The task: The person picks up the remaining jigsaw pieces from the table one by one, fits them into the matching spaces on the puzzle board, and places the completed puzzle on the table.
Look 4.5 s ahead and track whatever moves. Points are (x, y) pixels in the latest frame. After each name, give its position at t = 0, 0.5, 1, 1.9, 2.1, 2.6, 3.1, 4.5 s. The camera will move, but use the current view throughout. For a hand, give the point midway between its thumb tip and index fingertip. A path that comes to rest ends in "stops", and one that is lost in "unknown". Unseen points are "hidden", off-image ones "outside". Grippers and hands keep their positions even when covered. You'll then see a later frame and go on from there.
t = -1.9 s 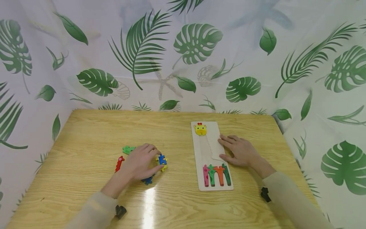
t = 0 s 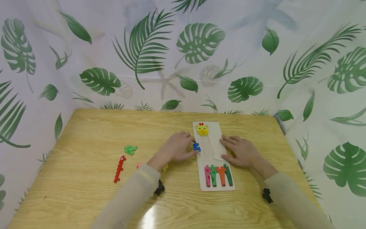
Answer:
small dark blue jigsaw piece: (197, 147) (198, 143) (200, 139) (203, 138) stops
left hand: (200, 144) (202, 141) (203, 137) (207, 136) stops

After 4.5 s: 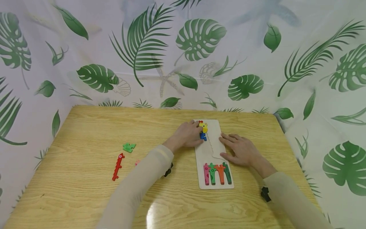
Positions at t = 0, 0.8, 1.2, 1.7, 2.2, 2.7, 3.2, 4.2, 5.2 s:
left hand: (207, 133) (203, 134) (196, 135) (187, 135) (178, 135) (171, 138) (163, 143) (150, 153) (148, 161)

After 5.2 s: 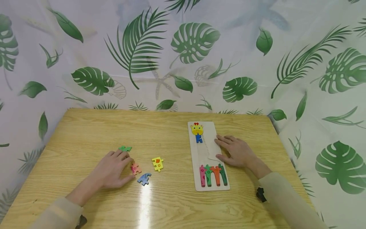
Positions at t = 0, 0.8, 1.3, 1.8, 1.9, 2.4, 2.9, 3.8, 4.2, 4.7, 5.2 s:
small pink jigsaw piece: (136, 169) (135, 169) (135, 168) (135, 170) (136, 169) (138, 166) (147, 160) (164, 153) (171, 151) (180, 150) (188, 149)
left hand: (144, 163) (144, 164) (144, 164) (144, 164) (144, 164) (146, 161) (155, 156) (171, 149) (176, 148) (184, 147) (192, 146)

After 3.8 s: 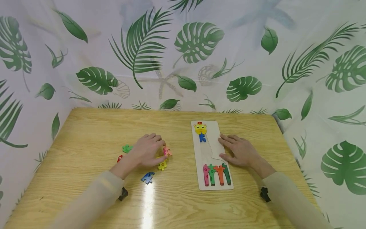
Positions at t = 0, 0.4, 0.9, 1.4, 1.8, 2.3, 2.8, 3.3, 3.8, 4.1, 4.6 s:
small pink jigsaw piece: (167, 152) (173, 150) (182, 149) (191, 148) (196, 147) (200, 147) (202, 147) stops
left hand: (173, 148) (179, 147) (187, 146) (195, 145) (199, 144) (203, 144) (205, 143) stops

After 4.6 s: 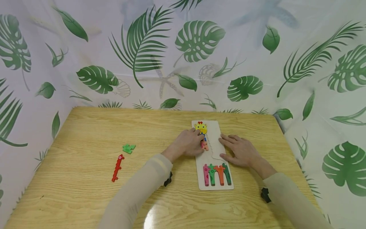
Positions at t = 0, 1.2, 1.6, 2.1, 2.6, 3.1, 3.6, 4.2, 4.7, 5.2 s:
left hand: (207, 141) (208, 141) (207, 141) (208, 141) (208, 141) (207, 141) (202, 140) (193, 139) (184, 138) (173, 137)

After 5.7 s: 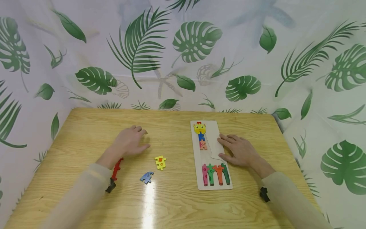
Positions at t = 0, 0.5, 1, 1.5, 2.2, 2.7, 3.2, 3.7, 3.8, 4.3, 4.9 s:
left hand: (157, 137) (148, 138) (141, 142) (137, 145) (136, 147) (136, 147) (138, 146) stops

